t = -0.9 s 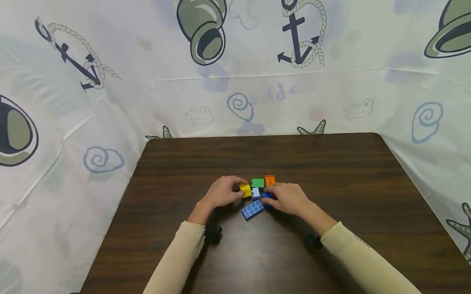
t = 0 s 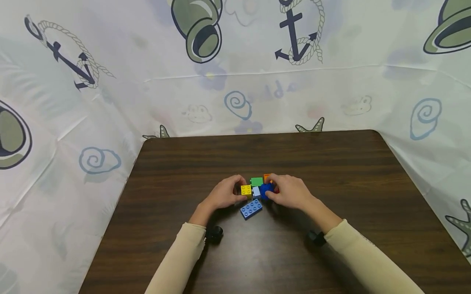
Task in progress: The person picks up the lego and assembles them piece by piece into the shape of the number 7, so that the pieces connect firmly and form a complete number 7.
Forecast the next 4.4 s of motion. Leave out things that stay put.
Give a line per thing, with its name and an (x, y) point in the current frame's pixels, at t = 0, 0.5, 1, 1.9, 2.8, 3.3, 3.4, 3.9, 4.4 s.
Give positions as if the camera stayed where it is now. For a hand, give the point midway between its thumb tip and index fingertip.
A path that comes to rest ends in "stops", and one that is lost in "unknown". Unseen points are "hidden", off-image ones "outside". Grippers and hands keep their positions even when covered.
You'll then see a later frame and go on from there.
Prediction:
dark blue square brick: (266, 191) (248, 182) (246, 186) stops
green square brick: (256, 181) (256, 181) (256, 181) (256, 181) (256, 181) (256, 181) (256, 181) (258, 184) (261, 170)
right hand: (259, 189) (242, 182) (240, 185) (240, 184) (240, 185) (249, 175) (251, 176) (250, 185) (255, 168)

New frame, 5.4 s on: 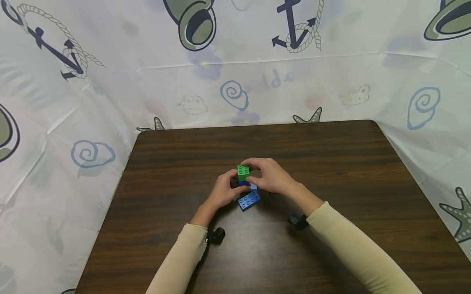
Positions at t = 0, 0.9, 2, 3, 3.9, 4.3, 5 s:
flat orange brick: hidden hidden hidden (272, 169) (249, 152) (237, 169) (238, 169)
left hand: (241, 181) (242, 173) (241, 169) (242, 169) (246, 174) stops
right hand: (238, 173) (238, 173) (241, 168) (268, 169) (247, 156) (234, 169) (235, 172)

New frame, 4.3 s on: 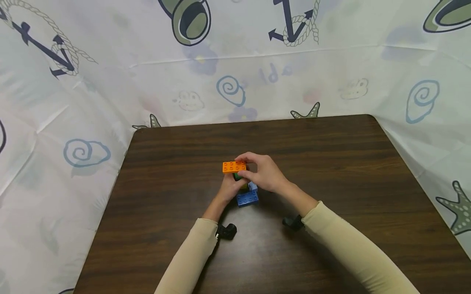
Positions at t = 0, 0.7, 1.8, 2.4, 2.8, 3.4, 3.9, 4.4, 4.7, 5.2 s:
red square brick: (273, 185) (273, 185) (273, 185) (273, 185) (273, 185) (272, 173) (235, 165) (225, 169) (216, 169) (216, 170)
left hand: (242, 170) (242, 172) (238, 168) (238, 168) (240, 169) (232, 165) (219, 169) (217, 170) (210, 170) (213, 170)
right hand: (231, 167) (232, 169) (233, 169) (236, 168) (260, 179) (262, 174) (230, 166) (221, 169) (227, 168) (226, 170)

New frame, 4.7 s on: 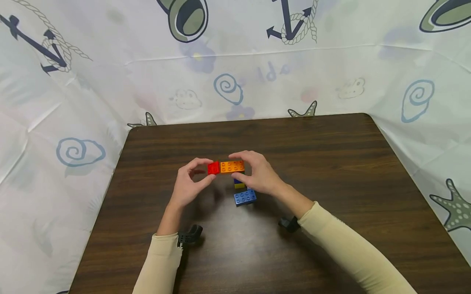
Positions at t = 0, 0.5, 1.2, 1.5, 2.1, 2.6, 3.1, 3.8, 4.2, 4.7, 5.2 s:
long blue brick: (245, 198) (245, 198) (245, 198) (245, 198) (242, 198) (241, 208) (229, 169) (220, 164) stops
left hand: (208, 169) (211, 169) (217, 168) (217, 168) (217, 167) (217, 167) (216, 168) (217, 168) (217, 168) (216, 167) (212, 157)
right hand: (225, 167) (224, 169) (226, 167) (237, 176) (241, 199) (238, 204) (225, 172) (217, 165) (216, 164) (218, 160) (217, 159)

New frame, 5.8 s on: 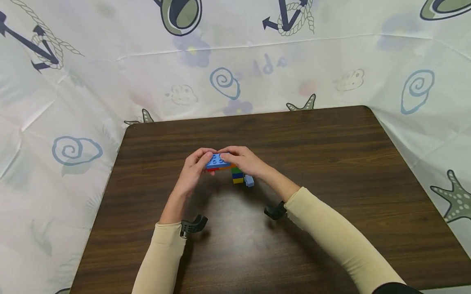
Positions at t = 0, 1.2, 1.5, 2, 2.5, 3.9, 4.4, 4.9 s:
flat orange brick: (231, 167) (232, 166) (232, 165) (233, 164) (233, 164) (235, 163) stops
left hand: (207, 153) (213, 159) (214, 160) (213, 160) (213, 161) (226, 162) (230, 161) (231, 162)
right hand: (213, 155) (215, 155) (219, 160) (219, 160) (218, 159) (222, 153) (236, 155) (241, 181)

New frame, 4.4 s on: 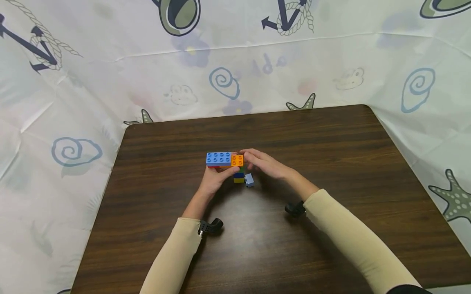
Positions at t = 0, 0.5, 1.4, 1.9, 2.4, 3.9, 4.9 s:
small pale blue brick: (249, 180) (249, 180) (258, 152) (243, 153) (237, 157) stops
left hand: (230, 161) (231, 163) (230, 162) (230, 162) (230, 164) (234, 157) (218, 161)
right hand: (235, 155) (241, 182) (249, 154) (236, 156) (231, 160) stops

